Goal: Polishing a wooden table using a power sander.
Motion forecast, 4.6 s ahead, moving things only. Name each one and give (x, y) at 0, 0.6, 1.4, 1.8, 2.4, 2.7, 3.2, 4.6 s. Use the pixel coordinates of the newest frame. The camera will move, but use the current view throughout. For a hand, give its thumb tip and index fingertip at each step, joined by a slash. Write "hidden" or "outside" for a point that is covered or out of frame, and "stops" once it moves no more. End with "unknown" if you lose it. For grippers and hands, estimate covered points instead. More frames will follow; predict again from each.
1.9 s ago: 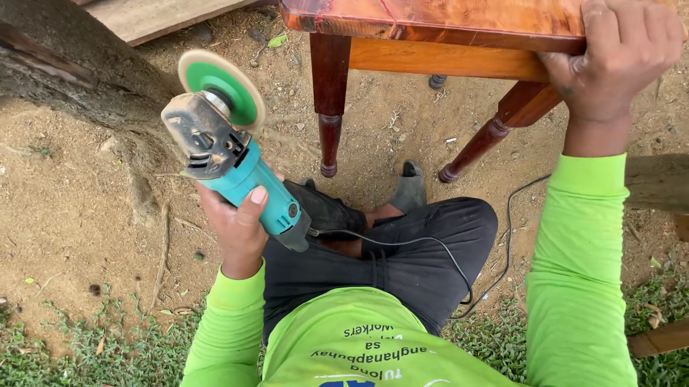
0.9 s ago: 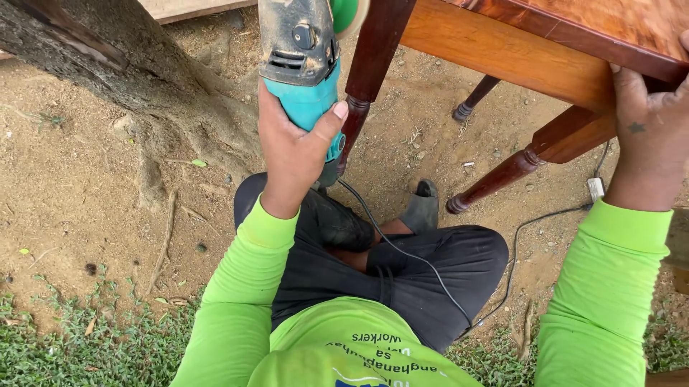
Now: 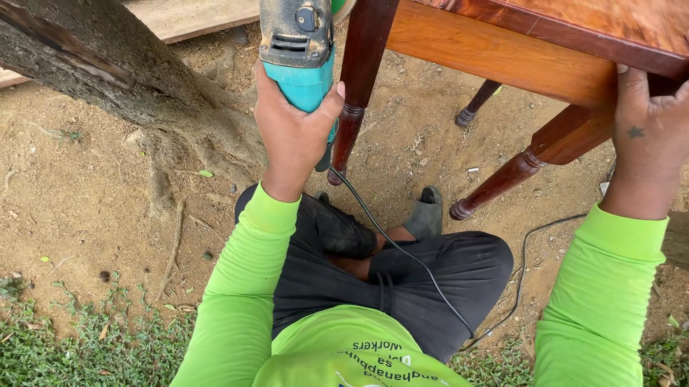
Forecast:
teal power sander with green disc: (300, 52) (328, 55) (340, 59) (346, 63) (331, 59) (333, 59) (369, 62) (341, 60)
glossy reddish wooden table: (511, 24) (510, 29) (503, 36) (497, 34) (490, 32) (492, 32) (493, 30) (494, 39)
left hand: (340, 85)/(292, 52) (366, 95)/(314, 60) (380, 102)/(322, 61) (382, 104)/(324, 61) (375, 98)/(322, 67) (376, 97)/(324, 67) (394, 108)/(337, 64) (385, 102)/(329, 70)
right hand: (626, 83)/(655, 54) (619, 79)/(673, 47) (602, 71)/(642, 55) (599, 71)/(641, 58) (602, 71)/(641, 58) (602, 71)/(642, 54) (606, 73)/(643, 42) (621, 65)/(644, 49)

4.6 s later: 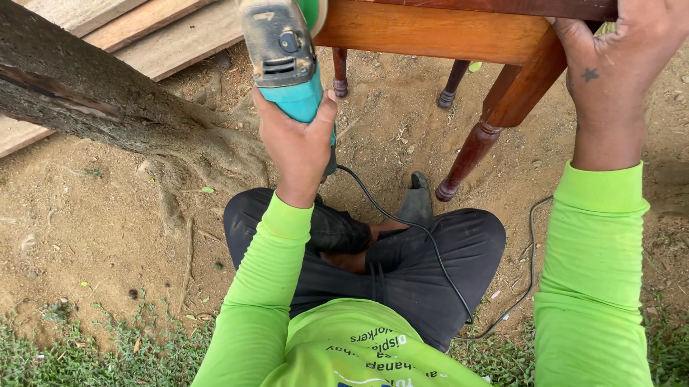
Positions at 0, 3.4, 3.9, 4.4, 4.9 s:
teal power sander with green disc: (286, 62) (400, 60) (240, 143) (230, 188) (211, 196)
glossy reddish wooden table: (431, 15) (437, 28) (409, 17) (398, 27) (386, 40)
left hand: (337, 96)/(279, 74) (426, 102)/(365, 61) (298, 163)/(244, 148) (272, 208)/(228, 190) (256, 209)/(218, 195)
right hand: (561, 18)/outside (577, 24)/(590, 5) (568, 32)/(593, 5) (462, 70)/(518, 9) (444, 53)/(486, 2)

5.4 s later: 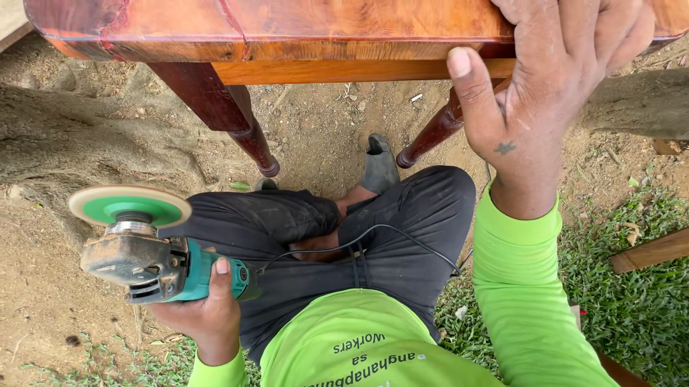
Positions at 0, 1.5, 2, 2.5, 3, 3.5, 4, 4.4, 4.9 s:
teal power sander with green disc: (153, 259) (138, 281) (159, 282) (207, 268) (256, 229) (243, 158) (240, 140) (245, 141) (309, 145)
glossy reddish wooden table: (355, 30) hidden (358, 61) (382, 56) (417, 51) stops
left hand: (221, 260)/(157, 254) (211, 285)/(143, 279) (231, 290)/(179, 280) (269, 288)/(223, 271) (306, 268)/(250, 239) (310, 206)/(252, 175) (308, 191)/(241, 162) (311, 188)/(246, 161) (364, 194)/(284, 154)

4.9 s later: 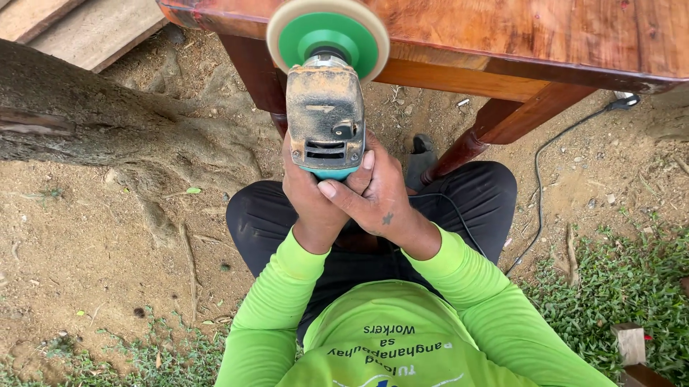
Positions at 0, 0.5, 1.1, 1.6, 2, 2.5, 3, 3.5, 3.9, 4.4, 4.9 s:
teal power sander with green disc: (326, 110) (419, 126) (300, 152) (294, 116) (296, 111) (335, 116) (384, 123) (270, 108) (394, 122) (473, 137) (449, 194)
left hand: (374, 155)/(305, 117) (424, 181)/(373, 133) (351, 201)/(307, 165) (347, 169)/(287, 130) (349, 166)/(292, 129) (373, 168)/(314, 123) (407, 178)/(360, 126) (337, 156)/(293, 128) (414, 172)/(371, 126) (474, 185)/(443, 130) (448, 248)/(432, 182)
right hand: (325, 186)/(337, 130) (391, 201)/(403, 152) (310, 223)/(306, 170) (300, 193)/(304, 137) (299, 188)/(309, 131) (332, 190)/(339, 138) (369, 192)/(377, 147) (295, 185)/(303, 118) (381, 191)/(390, 143) (442, 202)/(443, 161) (427, 244)/(434, 189)

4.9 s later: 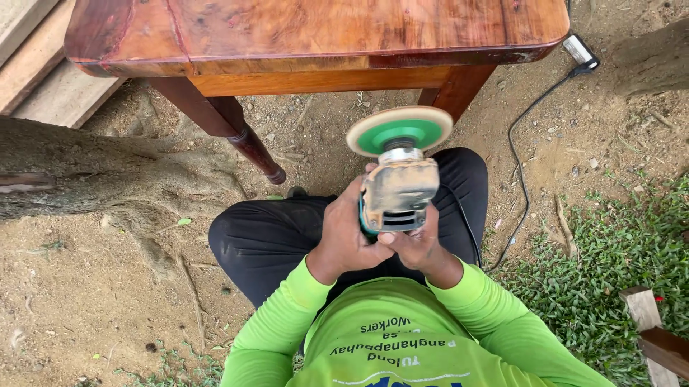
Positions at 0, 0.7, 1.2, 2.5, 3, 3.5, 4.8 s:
teal power sander with green disc: (397, 181) (316, 138) (272, 146) (250, 136) (345, 128) (403, 126) (406, 125)
left hand: (404, 234)/(378, 172) (325, 208)/(317, 150) (288, 212)/(295, 160) (264, 207)/(281, 152) (351, 199)/(344, 141) (401, 192)/(381, 135) (408, 194)/(384, 134)
right hand: (382, 233)/(386, 178) (338, 203)/(334, 149) (299, 210)/(305, 149) (286, 207)/(293, 142) (361, 202)/(364, 142) (406, 201)/(400, 152) (410, 196)/(403, 147)

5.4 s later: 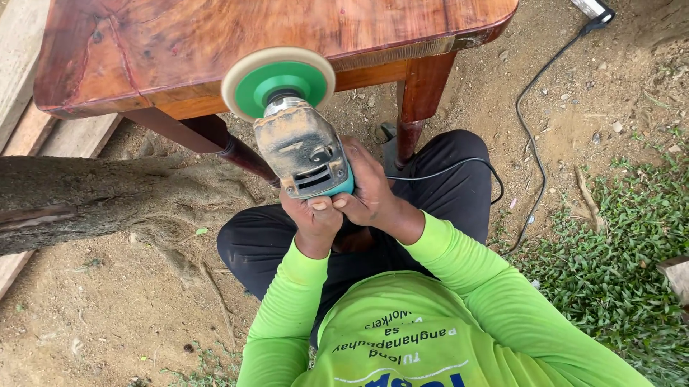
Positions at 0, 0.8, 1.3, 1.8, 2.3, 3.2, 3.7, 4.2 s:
teal power sander with green disc: (298, 138) (294, 136) (333, 128) (395, 119) (401, 116) (479, 181) (362, 161) (313, 163)
left hand: (318, 203)/(312, 152) (316, 203)/(304, 149) (340, 195)/(326, 138) (405, 189)/(370, 126) (411, 185)/(373, 124) (464, 238)/(433, 176) (386, 221)/(358, 166) (342, 221)/(326, 165)
right hand: (334, 200)/(331, 137) (328, 200)/(325, 143) (354, 195)/(349, 140) (402, 190)/(382, 154) (406, 188)/(384, 154) (456, 214)/(430, 178) (377, 211)/(369, 172) (356, 216)/(346, 158)

